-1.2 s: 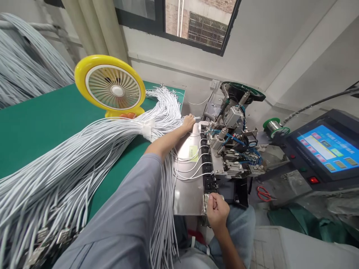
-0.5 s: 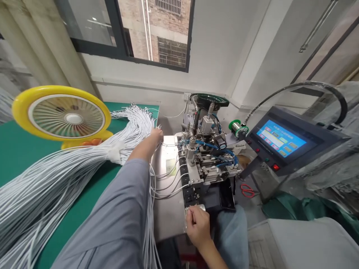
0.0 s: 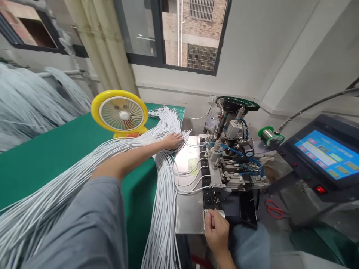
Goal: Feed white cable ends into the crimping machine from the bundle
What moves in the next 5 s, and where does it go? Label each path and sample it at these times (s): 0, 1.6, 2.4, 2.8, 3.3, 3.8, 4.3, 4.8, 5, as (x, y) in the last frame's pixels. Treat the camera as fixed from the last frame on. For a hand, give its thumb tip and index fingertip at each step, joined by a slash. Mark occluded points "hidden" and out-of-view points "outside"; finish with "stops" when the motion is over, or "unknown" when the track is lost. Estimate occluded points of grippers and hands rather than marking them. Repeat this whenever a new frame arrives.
white cable: hidden hidden (182, 192) (179, 196) (180, 219) (200, 200) (222, 194) stops
left hand: (179, 146)/(184, 140) (202, 121)/(203, 120) (161, 216)/(151, 226) (175, 231)/(183, 223) (171, 233)/(182, 218) (204, 206)/(208, 201) (223, 196)/(223, 198) (221, 195)/(222, 198) (220, 195)/(220, 200)
right hand: (209, 214)/(205, 216) (209, 214)/(205, 218) (185, 194)/(182, 186) (181, 197)/(182, 191) (187, 228)/(183, 232) (216, 207)/(208, 204) (227, 197)/(225, 195) (225, 195)/(221, 193) (225, 195)/(222, 197)

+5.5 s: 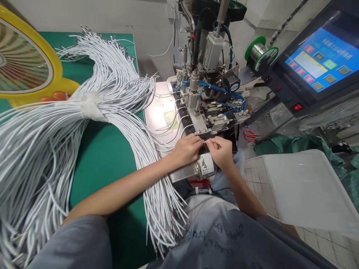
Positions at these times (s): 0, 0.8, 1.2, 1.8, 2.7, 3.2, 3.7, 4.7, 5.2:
white cable: (202, 141) (202, 144) (202, 144) (203, 144) (181, 144) (175, 146) (171, 144) stops
white cable: hidden hidden hidden hidden hidden (173, 182) (181, 177) (207, 146) (206, 145)
left hand: (201, 144)/(203, 145) (200, 147)/(198, 150) (197, 148)/(203, 146) (196, 147)/(204, 144) (187, 145)/(188, 146) (187, 143)/(187, 145) (216, 161)/(211, 161) (206, 147)/(209, 150) (204, 147)/(205, 149)
right hand: (208, 140)/(208, 150) (209, 143)/(207, 144) (207, 142)/(206, 145) (206, 143)/(207, 146) (215, 154)/(212, 157) (174, 187)/(169, 182) (182, 180)/(180, 182) (214, 144)/(210, 143) (212, 143)/(208, 148)

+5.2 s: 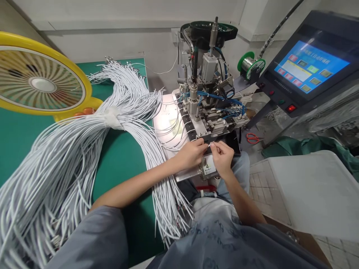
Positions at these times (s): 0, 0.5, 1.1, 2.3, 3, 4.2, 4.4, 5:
white cable: (206, 146) (207, 147) (203, 146) (200, 147) (180, 149) (178, 144) stops
white cable: hidden hidden hidden hidden (179, 186) (214, 153) stops
left hand: (204, 148)/(206, 150) (206, 149)/(208, 151) (197, 149)/(203, 149) (193, 150)/(193, 154) (190, 146)/(192, 147) (213, 153)/(215, 157) (215, 156)/(218, 158) (210, 155)/(215, 157)
right hand: (212, 144)/(208, 148) (212, 144)/(210, 149) (208, 145)/(207, 147) (210, 143)/(212, 148) (179, 189)/(178, 192) (221, 151)/(218, 150) (217, 153)/(215, 154) (218, 152)/(217, 158)

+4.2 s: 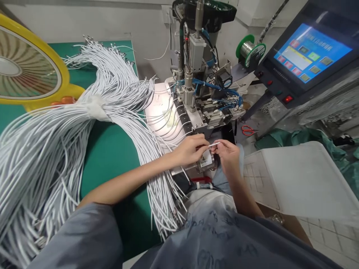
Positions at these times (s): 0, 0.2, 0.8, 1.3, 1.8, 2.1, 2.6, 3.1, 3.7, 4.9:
white cable: (210, 146) (210, 147) (210, 146) (208, 145) (202, 139) (200, 139) (200, 139) (200, 140) (198, 140) (171, 137)
left hand: (209, 146)/(211, 149) (211, 149)/(214, 150) (206, 147)/(211, 150) (203, 145)/(206, 147) (197, 143)/(198, 146) (197, 142)/(198, 145) (197, 142)/(201, 139) (195, 142)/(200, 141) (189, 144)/(189, 148) (204, 141)/(207, 141)
right hand: (218, 143)/(214, 143) (214, 145)/(211, 146) (214, 144)/(213, 150) (213, 143)/(214, 152) (209, 138)/(207, 138) (205, 137)/(205, 140) (204, 138)/(205, 140) (204, 138)/(204, 140) (202, 135)/(206, 141) (209, 140)/(210, 137)

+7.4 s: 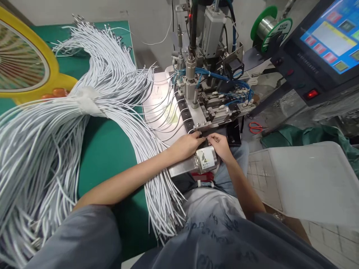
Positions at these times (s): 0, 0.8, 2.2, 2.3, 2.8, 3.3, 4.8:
white cable: (203, 137) (201, 137) (192, 141) (186, 139) (176, 139) (169, 132) (169, 132)
white cable: hidden hidden hidden hidden (173, 185) (181, 175) (207, 139)
left hand: (198, 142)/(203, 140) (197, 143)/(203, 140) (190, 142)/(190, 146) (187, 139)/(189, 142) (186, 136)/(188, 139) (205, 144)/(201, 147) (205, 142)/(209, 143)
right hand: (207, 137)/(207, 139) (208, 136)/(207, 136) (215, 133)/(216, 139) (222, 140)/(220, 145) (172, 186)/(172, 189) (185, 176)/(181, 179) (211, 138)/(207, 137)

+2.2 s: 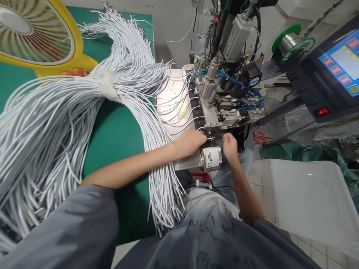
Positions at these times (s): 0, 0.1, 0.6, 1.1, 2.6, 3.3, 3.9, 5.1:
white cable: (202, 137) (197, 135) (186, 133) (181, 125) stops
white cable: hidden hidden (175, 178) (185, 169) (216, 138) (214, 138) (210, 137) (208, 138)
left hand: (198, 138)/(198, 143) (196, 135)/(196, 139) (196, 132)/(195, 136) (214, 142)/(208, 145) (215, 140)/(218, 142) (213, 138)/(215, 142) (205, 140)/(204, 141) (198, 139)/(197, 143)
right hand: (223, 134)/(223, 140) (230, 141)/(227, 146) (175, 179)/(174, 181) (189, 171)/(184, 173) (221, 137)/(217, 136) (219, 134)/(214, 136) (215, 137)/(214, 139) (213, 135)/(215, 140)

